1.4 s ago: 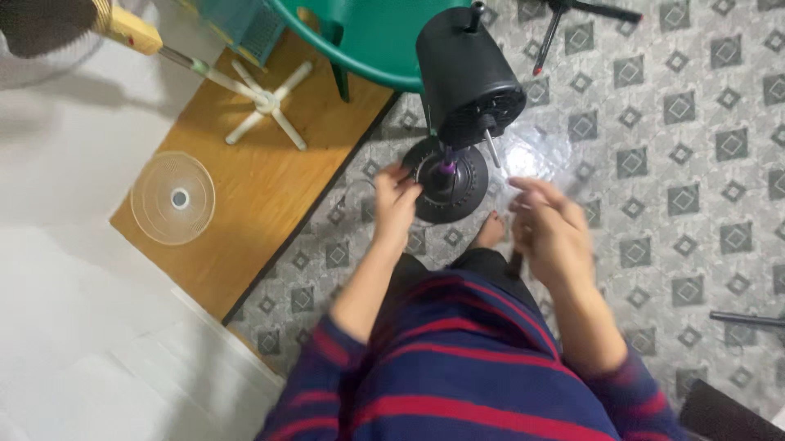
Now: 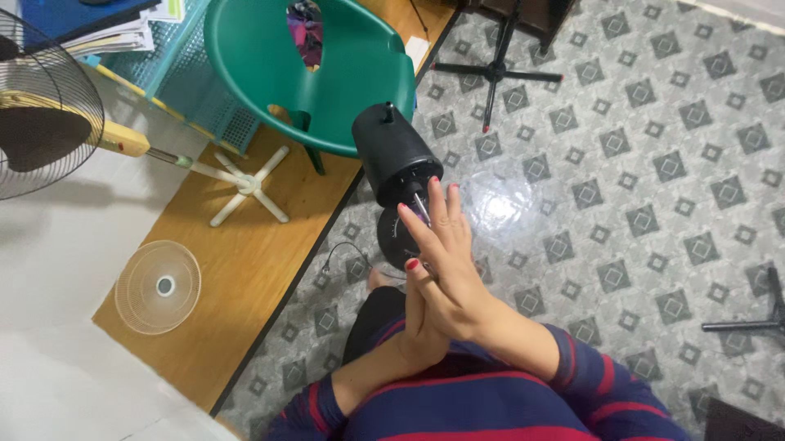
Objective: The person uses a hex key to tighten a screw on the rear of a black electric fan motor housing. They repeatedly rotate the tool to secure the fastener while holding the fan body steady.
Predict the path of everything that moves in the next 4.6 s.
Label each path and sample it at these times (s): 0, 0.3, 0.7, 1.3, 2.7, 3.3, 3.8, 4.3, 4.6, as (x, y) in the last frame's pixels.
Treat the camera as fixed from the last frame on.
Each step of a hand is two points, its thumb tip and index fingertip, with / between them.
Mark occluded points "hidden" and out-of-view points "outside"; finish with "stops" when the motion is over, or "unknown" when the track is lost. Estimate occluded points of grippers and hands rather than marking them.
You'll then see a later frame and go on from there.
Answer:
dark metal T-handle hex tool: hidden (398, 274) (454, 244) (522, 217) (488, 167) (484, 155) (486, 153) (478, 150) (478, 155)
left hand: (426, 280)/(439, 236) (412, 269)/(424, 274) (436, 217)/(451, 226) (424, 175)/(453, 103) (405, 119)/(422, 127) (410, 118)/(427, 123) (414, 122)/(432, 126) (407, 126)/(426, 130) (404, 126)/(419, 129)
right hand: (415, 262)/(405, 205) (453, 286)/(479, 209) (458, 250)/(443, 246) (516, 218)/(515, 209) (489, 169)/(492, 159) (485, 160)/(490, 150) (486, 161)/(490, 148) (486, 160)/(487, 146) (478, 156)/(474, 150)

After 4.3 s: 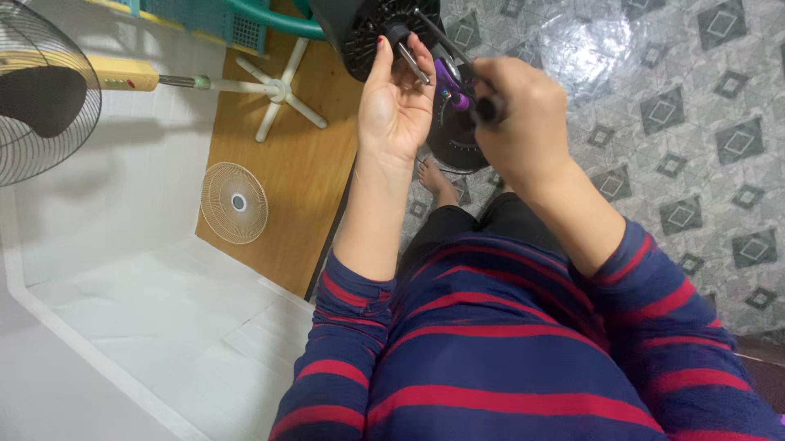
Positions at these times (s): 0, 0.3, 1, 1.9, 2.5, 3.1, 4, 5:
dark metal T-handle hex tool: (466, 76) (475, 75) (457, 73) (441, 100) (460, 93) (491, 117) (494, 124) (463, 110)
left hand: (379, 41)/(407, 41) (375, 42)/(399, 41) (431, 65)/(453, 50) (408, 67)/(424, 49) (422, 63)/(439, 43) (461, 81)/(478, 64) (463, 95)/(472, 72) (428, 88)/(437, 65)
right hand: (480, 88)/(478, 68) (475, 77)/(469, 67) (455, 71)/(470, 57) (449, 119)/(464, 92) (458, 104)/(489, 76) (496, 130)/(530, 116) (512, 132)/(507, 125) (487, 105)/(480, 109)

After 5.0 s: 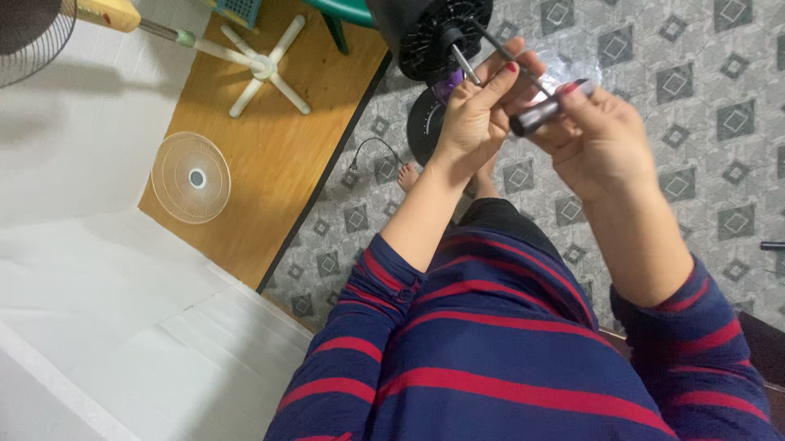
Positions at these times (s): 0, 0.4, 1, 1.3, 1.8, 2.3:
dark metal T-handle hex tool: (540, 93) (543, 81) (536, 110) (549, 107) (563, 104) (567, 107)
left hand: (506, 69)/(518, 48) (514, 71)/(524, 53) (508, 76)/(518, 62) (516, 76)/(528, 68) (522, 120)/(530, 110) (468, 43)/outside
right hand: (571, 88)/(561, 93) (574, 118)/(601, 77) (570, 104)/(553, 105) (591, 96)/(579, 84) (564, 112)/(580, 111) (563, 112)/(569, 98)

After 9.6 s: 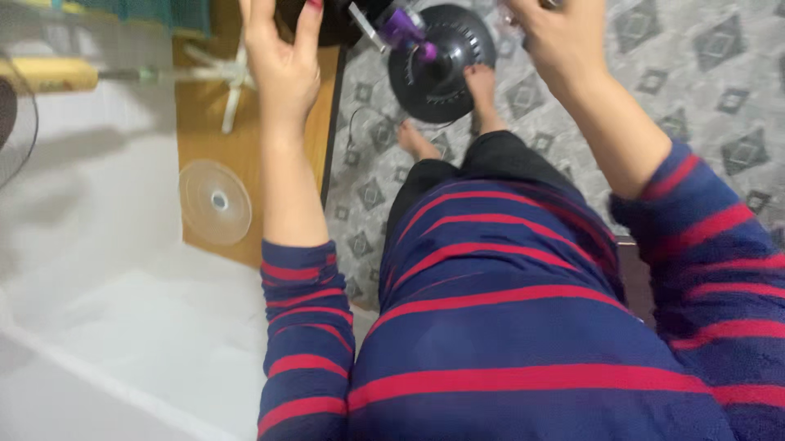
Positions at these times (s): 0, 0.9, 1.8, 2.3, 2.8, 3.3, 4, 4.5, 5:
dark metal T-handle hex tool: (540, 5) (450, 198) (731, 289) (671, 221) (577, 229) (497, 236) (342, 298) (458, 223) (507, 171)
small silver screw: hidden hidden hidden hidden hidden hidden (368, 317) (444, 258) (488, 199)
left hand: (312, 4)/outside (387, 194)/(385, 150) (723, 322)/(727, 321) (663, 251)/(676, 251) (674, 238)/(677, 237) (525, 271)/(542, 270) (366, 312)/(377, 306) (457, 257)/(430, 191) (486, 226)/(488, 197)
right hand: (526, 3)/(535, 17) (446, 196)/(441, 197) (727, 280)/(731, 275) outside outside (542, 285)/(544, 301) (372, 325)/(363, 324) (450, 255)/(445, 252) (496, 186)/(486, 189)

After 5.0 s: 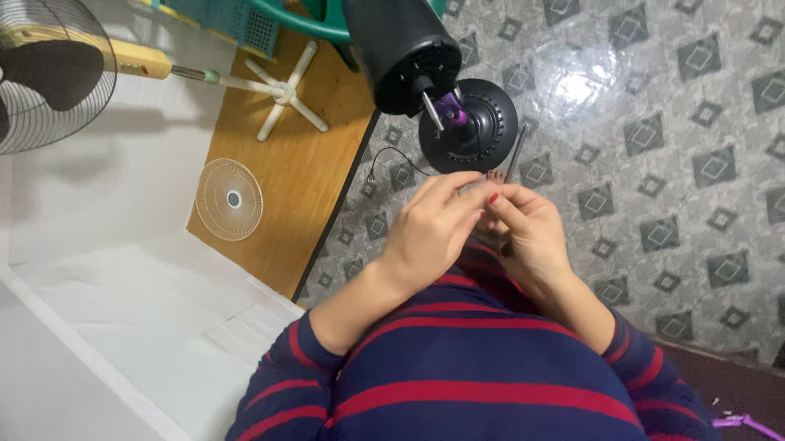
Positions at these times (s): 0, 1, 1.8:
dark metal T-handle hex tool: (508, 184) (398, 138) (400, 126)
small silver screw: (486, 205) (379, 106) (383, 77)
left hand: (478, 215)/(486, 188) (303, 80)/(305, 27) (364, 58)/outside
right hand: (495, 194)/(487, 196) (384, 116)/(379, 117) (389, 83)/(383, 79)

